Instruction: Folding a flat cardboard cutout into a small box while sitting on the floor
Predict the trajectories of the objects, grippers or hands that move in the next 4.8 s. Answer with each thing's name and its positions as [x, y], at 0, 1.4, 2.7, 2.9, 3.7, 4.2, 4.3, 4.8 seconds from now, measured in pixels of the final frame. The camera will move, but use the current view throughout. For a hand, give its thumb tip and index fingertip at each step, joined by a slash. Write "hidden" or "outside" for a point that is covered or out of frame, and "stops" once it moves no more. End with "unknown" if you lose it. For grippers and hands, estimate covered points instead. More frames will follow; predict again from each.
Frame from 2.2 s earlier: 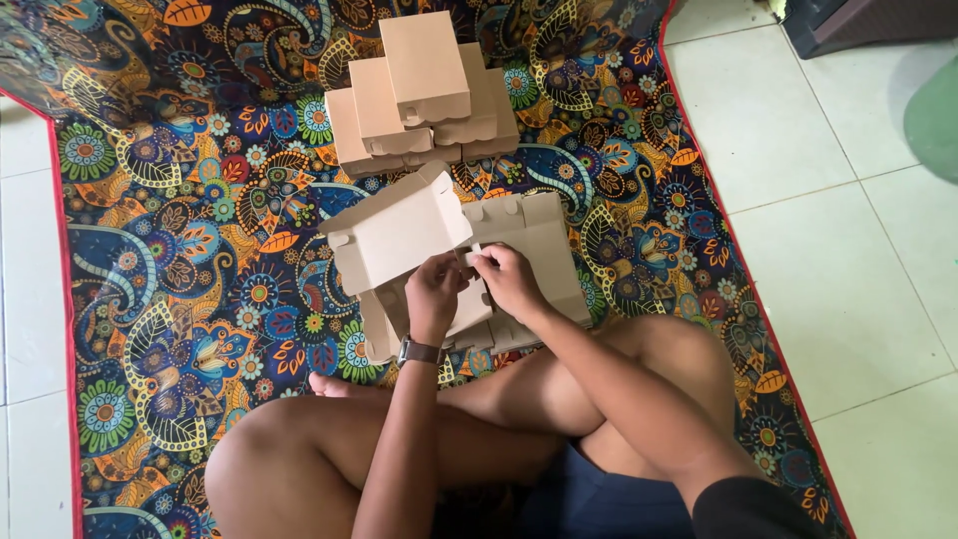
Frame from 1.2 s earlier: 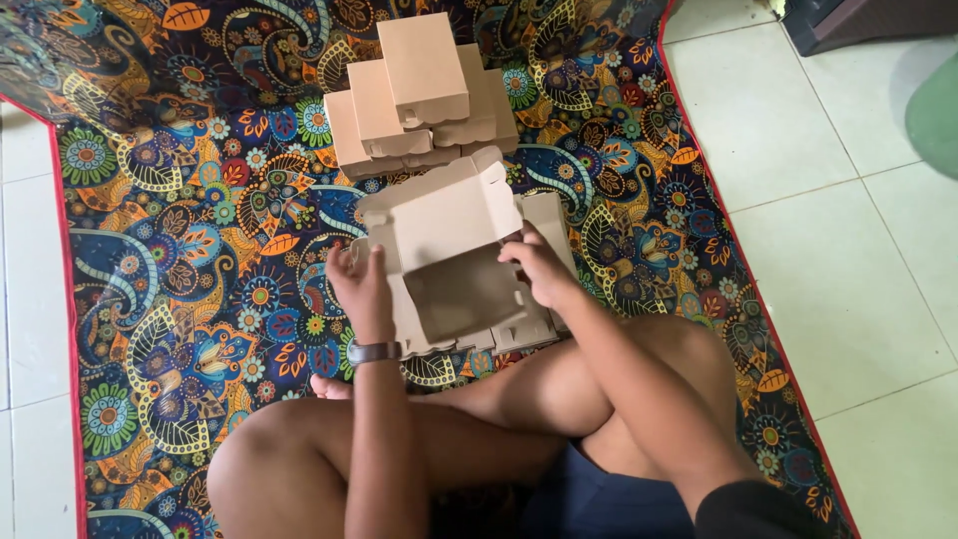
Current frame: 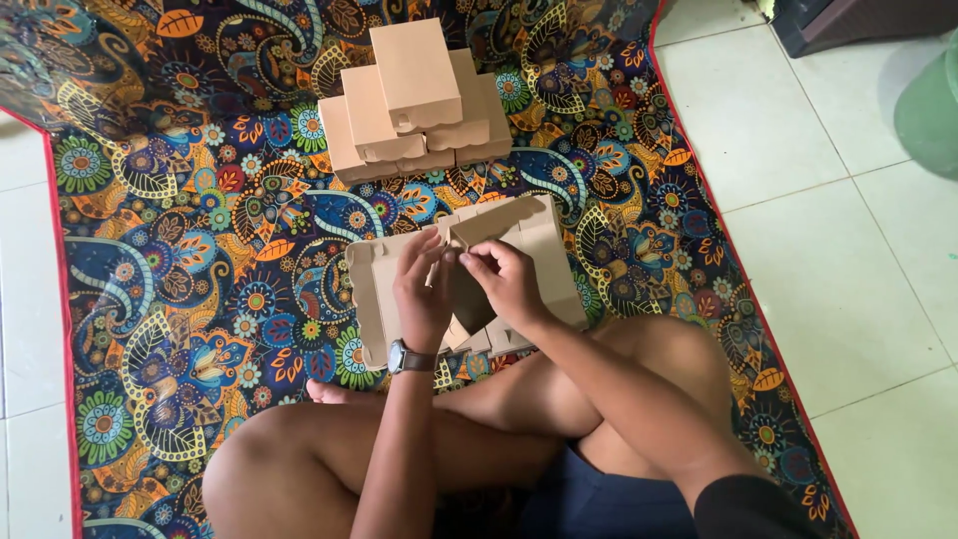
brown cardboard box: [467, 273] [464, 253] [422, 264] [417, 259] [415, 260] [414, 259] [429, 264] [456, 257]
left hand: [450, 253]/[452, 253] [448, 239]/[435, 238] [435, 248]/[429, 247] [443, 248]/[446, 241] [468, 256]/[444, 229] [462, 258]/[465, 256] [458, 262]/[451, 245] [399, 266]/[402, 222]
right hand: [463, 258]/[468, 260] [446, 248]/[441, 250] [468, 232]/[470, 235] [453, 242]/[458, 244] [454, 244]/[459, 239] [451, 271]/[453, 222] [462, 264]/[470, 208] [512, 244]/[493, 207]

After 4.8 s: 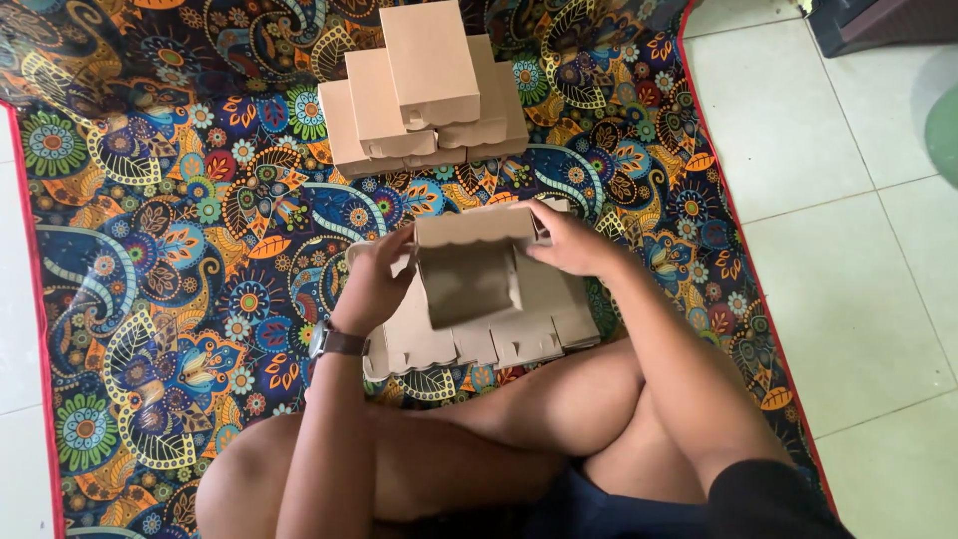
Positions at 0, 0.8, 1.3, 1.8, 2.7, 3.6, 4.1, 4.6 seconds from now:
brown cardboard box: [472, 262] [454, 261] [426, 237] [279, 211] [280, 218] stops
brown cardboard box cutout: [482, 329] [482, 329] [482, 329] [482, 329] [482, 329] [482, 329] [482, 329] [466, 307]
left hand: [412, 270]/[417, 222] [391, 273]/[418, 258] [388, 248]/[375, 225] [232, 220]/[222, 201] [301, 232]/[240, 213] [299, 234]/[241, 214] [303, 223]/[254, 211] [380, 300]/[352, 304]
right hand: [531, 250]/[513, 209] [514, 272]/[496, 265] [489, 246]/[490, 214] [477, 277]/[470, 256] [490, 325]/[470, 281] [502, 334]/[476, 285] [487, 318]/[476, 282] [549, 265]/[573, 247]

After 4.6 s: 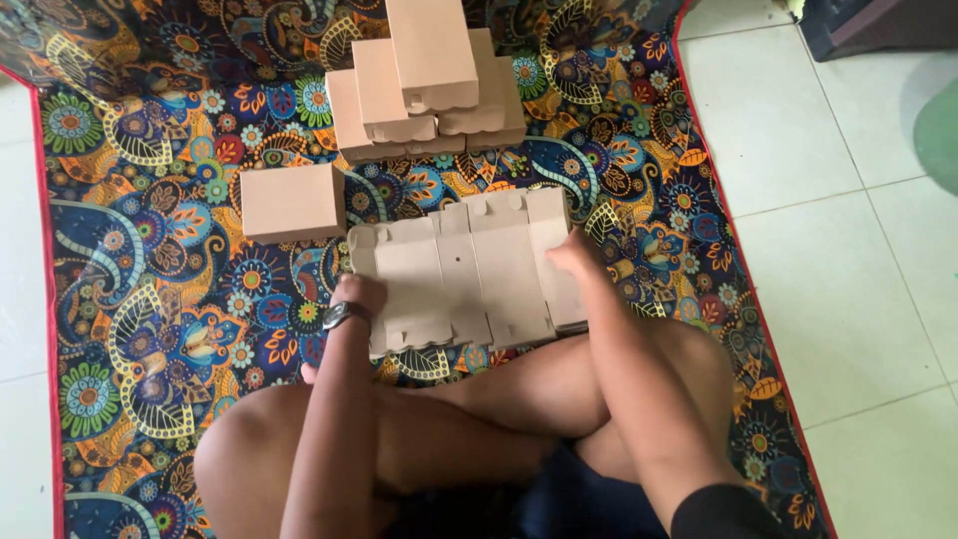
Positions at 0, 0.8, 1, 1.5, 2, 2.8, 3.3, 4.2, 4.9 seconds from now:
brown cardboard box cutout: [461, 271] [474, 274] [475, 273] [480, 260] [483, 254] [475, 261] [475, 266] [550, 195] [471, 260]
left hand: [384, 286]/[356, 291] [373, 285]/[359, 266] [386, 275]/[380, 269] [386, 245]/[389, 249] [491, 331]/[473, 291] [492, 325]/[464, 316] [489, 319]/[463, 318] [481, 328]/[470, 279] [419, 290]/[411, 274]
right hand: [548, 255]/[571, 238] [504, 274]/[514, 241] [500, 287]/[505, 252] [486, 306]/[484, 295] [492, 293]/[498, 284] [531, 338]/[515, 291] [527, 293]/[532, 298] [576, 233]/[593, 260] [533, 261]/[547, 238]

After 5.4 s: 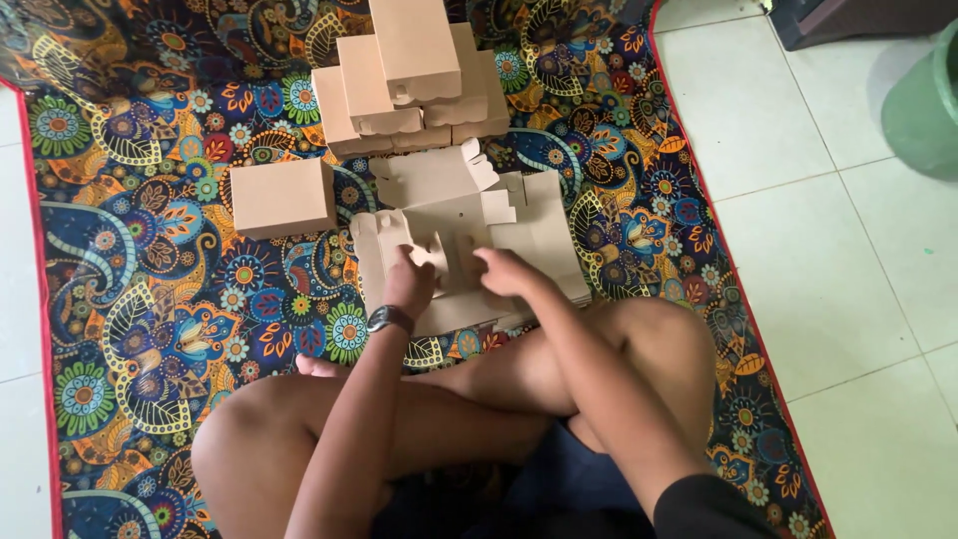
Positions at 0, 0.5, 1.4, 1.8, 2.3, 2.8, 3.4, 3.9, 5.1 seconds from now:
left hand: [428, 267]/[411, 252] [468, 298]/[463, 274] [473, 309]/[461, 279] [473, 319]/[457, 279] [446, 295]/[448, 291] [416, 290]/[419, 289] [403, 287]/[402, 262] [420, 345]/[416, 310] [423, 292]/[413, 311]
right hand: [486, 278]/[477, 256] [500, 260]/[480, 229] [492, 306]/[491, 266] [495, 323]/[501, 323] [464, 312]/[458, 287] [426, 310]/[446, 299] [441, 318]/[444, 292] [445, 313]/[445, 286] [485, 277]/[490, 280]

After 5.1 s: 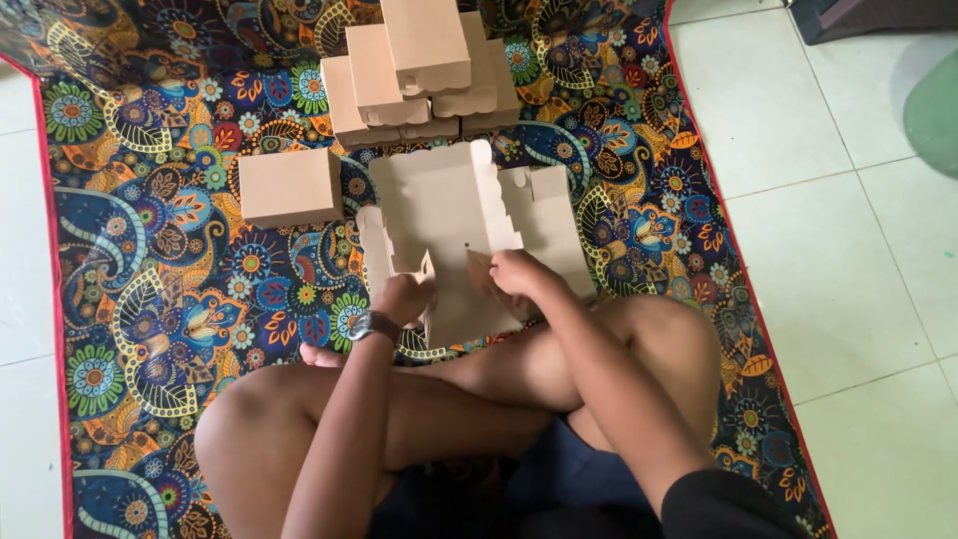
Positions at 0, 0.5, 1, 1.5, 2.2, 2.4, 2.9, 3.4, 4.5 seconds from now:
brown cardboard box cutout: [449, 247] [442, 252] [438, 256] [441, 256] [443, 259] [441, 255] [442, 256] [449, 241] [451, 280]
left hand: [430, 287]/[419, 306] [428, 269]/[426, 259] [455, 291]/[457, 261] [450, 293]/[459, 271] [402, 274]/[407, 253] [410, 285]/[406, 267] [422, 294]/[405, 286] [416, 277]/[416, 277] [412, 276]/[418, 250]
right hand: [492, 273]/[497, 277] [500, 260]/[480, 248] [493, 269]/[465, 242] [499, 289]/[484, 265] [467, 278]/[461, 268] [455, 271]/[455, 270] [462, 269]/[456, 247] [467, 250]/[471, 236] [492, 257]/[475, 239]

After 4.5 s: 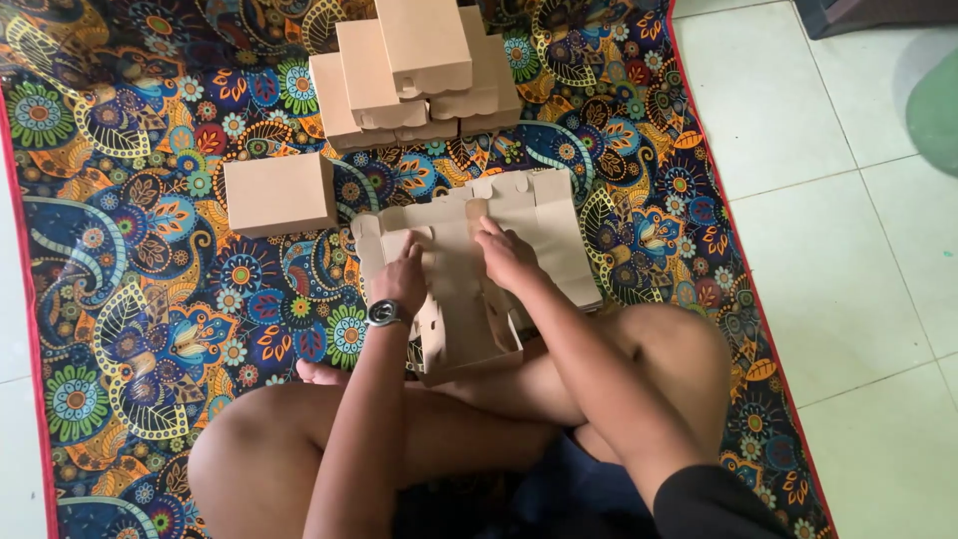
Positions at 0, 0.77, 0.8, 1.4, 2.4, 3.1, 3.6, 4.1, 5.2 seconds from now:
brown cardboard box cutout: [457, 284] [463, 293] [463, 292] [463, 289] [474, 265] [472, 268] [474, 273] [463, 281] [476, 269]
left hand: [417, 281]/[422, 254] [422, 273]/[387, 232] [420, 274]/[393, 231] [434, 266]/[421, 235] [393, 222]/[409, 207] [422, 233]/[414, 211] [438, 231]/[434, 226] [420, 215]/[419, 214] [417, 221]/[420, 214]
right hand: [498, 261]/[480, 242] [495, 258]/[491, 248] [494, 258]/[489, 249] [484, 252]/[483, 226] [510, 193]/[507, 179] [491, 216]/[481, 194] [473, 213]/[481, 216] [466, 219]/[464, 222] [444, 295]/[445, 231]

